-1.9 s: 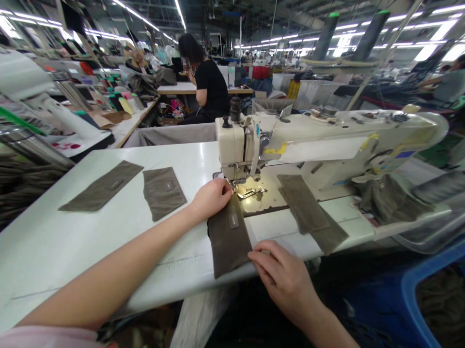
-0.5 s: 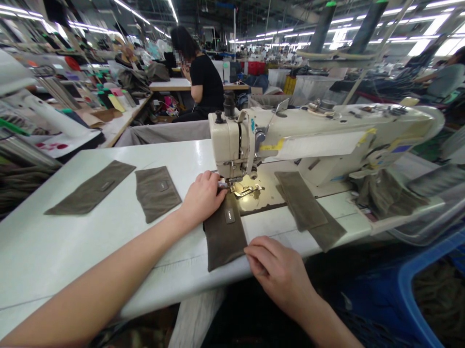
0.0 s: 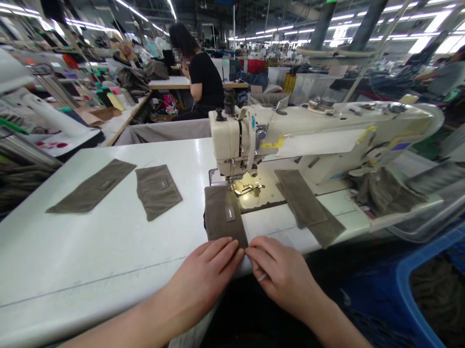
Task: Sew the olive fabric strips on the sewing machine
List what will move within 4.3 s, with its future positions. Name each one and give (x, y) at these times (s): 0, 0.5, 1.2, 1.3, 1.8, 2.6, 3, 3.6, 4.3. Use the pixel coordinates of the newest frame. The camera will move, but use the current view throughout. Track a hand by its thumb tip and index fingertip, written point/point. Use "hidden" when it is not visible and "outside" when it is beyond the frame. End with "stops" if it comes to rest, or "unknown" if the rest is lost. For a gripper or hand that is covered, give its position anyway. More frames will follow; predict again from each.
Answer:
olive fabric strip with label: (225, 218) (223, 214) (221, 203) (220, 202) (218, 192) (214, 180) (212, 175) (209, 170) (189, 173)
olive fabric strip with label: (300, 198) (300, 198) (300, 198) (300, 198) (300, 198) (300, 198) (300, 198) (300, 198) (297, 188)
left hand: (225, 265)/(243, 253) (227, 261)/(241, 250) (230, 245)/(239, 235) (230, 242)/(238, 233) (232, 228)/(238, 220) (227, 211)/(233, 204) (226, 202)/(232, 196) (225, 196)/(229, 189) (207, 201)/(213, 189)
right hand: (257, 260)/(246, 256) (255, 257)/(243, 254) (250, 240)/(240, 237) (249, 237)/(240, 234) (245, 225)/(238, 221) (243, 216)/(235, 210) (247, 220)/(239, 213) (251, 222)/(241, 216) (299, 203)/(305, 204)

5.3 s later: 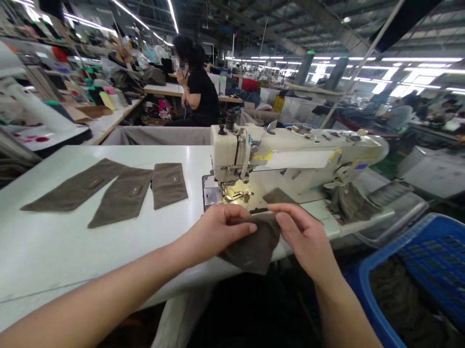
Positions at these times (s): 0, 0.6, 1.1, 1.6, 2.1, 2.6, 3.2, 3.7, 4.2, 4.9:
olive fabric strip with label: (252, 242) (251, 240) (235, 250) (224, 235) (218, 233) (216, 236) (216, 234) (217, 230) (217, 219) (216, 218)
small metal thread snips: hidden (299, 215) (279, 231) (267, 243) (267, 251) hidden hidden hidden hidden (246, 274)
left hand: (258, 231)/(254, 233) (232, 245)/(232, 242) (240, 225)/(240, 222) (224, 200)/(217, 204) (217, 193)/(213, 197) (218, 196)/(215, 200) (219, 194)/(215, 198) (219, 193)/(214, 197) (224, 233)/(230, 229) (222, 267)/(232, 257)
right hand: (272, 217)/(266, 214) (274, 209)/(273, 213) (253, 226)/(253, 230) (245, 245)/(243, 247) (243, 253)/(245, 244) (243, 260)/(236, 260) (242, 260)/(233, 261) (242, 257)/(234, 261) (242, 258)/(234, 260) (247, 265)/(229, 254)

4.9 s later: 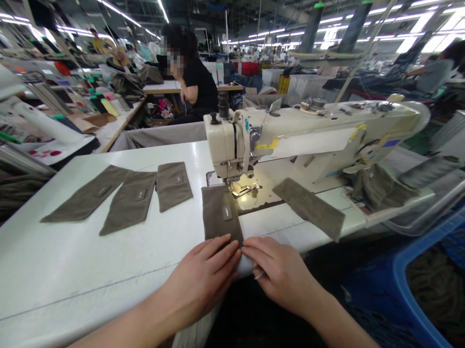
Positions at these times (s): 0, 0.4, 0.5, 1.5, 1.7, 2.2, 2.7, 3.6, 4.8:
olive fabric strip with label: (221, 218) (220, 208) (219, 204) (213, 184) (211, 181) (207, 175) (206, 172) (173, 191) (173, 191)
olive fabric strip with label: (310, 207) (310, 207) (310, 207) (305, 200) (304, 199) (304, 199) (300, 210) (227, 246) (226, 240)
left hand: (232, 269)/(243, 257) (234, 253)/(239, 239) (233, 250)/(239, 236) (228, 216)/(233, 207) (227, 210)/(231, 202) (226, 202)/(229, 195) (224, 202)/(229, 191) (210, 224)/(220, 223) (224, 192)/(220, 197)
right hand: (260, 264)/(240, 253) (252, 247)/(237, 240) (250, 243)/(237, 236) (299, 210)/(299, 208) (301, 209)/(298, 209) (309, 205)/(306, 204) (316, 203)/(312, 202) (258, 242)/(254, 231) (260, 260)/(252, 262)

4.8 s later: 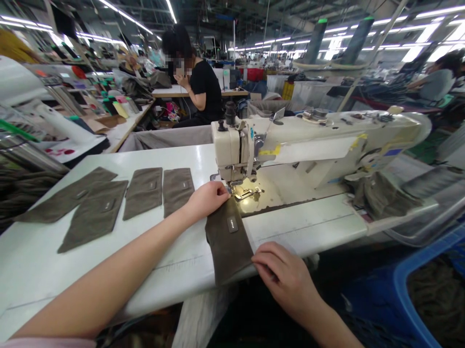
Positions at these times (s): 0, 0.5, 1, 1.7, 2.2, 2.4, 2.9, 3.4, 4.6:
olive fabric strip with label: (228, 241) (227, 236) (225, 235) (224, 222) (223, 216) (222, 211) (220, 198) (217, 190) (211, 177)
small metal thread snips: hidden hidden hidden (259, 277) (255, 262) (252, 253) hidden hidden hidden
left hand: (227, 195)/(223, 199) (227, 192)/(223, 197) (227, 191)/(222, 196) (234, 251)/(240, 247) (234, 261)/(242, 249) (235, 253)/(240, 241) (234, 237)/(238, 226) (230, 222)/(235, 213) (227, 200)/(230, 196)
right hand: (261, 262)/(252, 264) (260, 262)/(250, 264) (258, 262)/(249, 264) (260, 270)/(247, 263) (255, 257)/(244, 252) (253, 249)/(243, 245) (247, 233)/(240, 229) (253, 240)/(244, 235) (256, 240)/(246, 237)

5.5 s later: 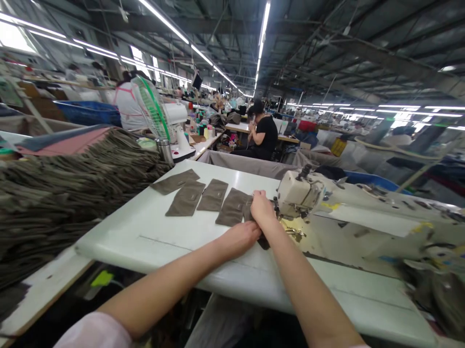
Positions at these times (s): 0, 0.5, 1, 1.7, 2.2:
olive fabric strip with label: (252, 215) (240, 206) (225, 195) (186, 204) (172, 178)
left hand: (257, 236)/(259, 237) (232, 228)/(232, 230) (217, 213)/(217, 214) (172, 219)/(176, 217) (143, 185)/(159, 182)
right hand: (248, 203)/(250, 197) (238, 192)/(243, 186) unknown

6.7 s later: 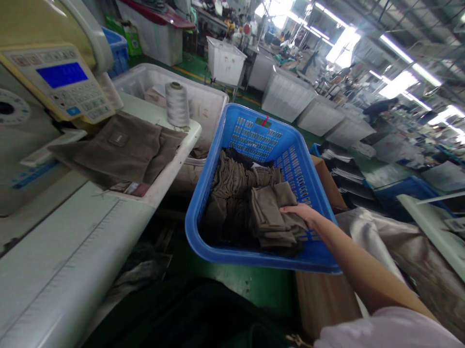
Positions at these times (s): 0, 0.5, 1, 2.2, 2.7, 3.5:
bundle of olive fabric strips: (276, 215) (303, 200) (188, 239) hidden hidden hidden
right hand: (280, 207)/(280, 210) (307, 195)/(306, 196) (190, 236)/(196, 192) unknown

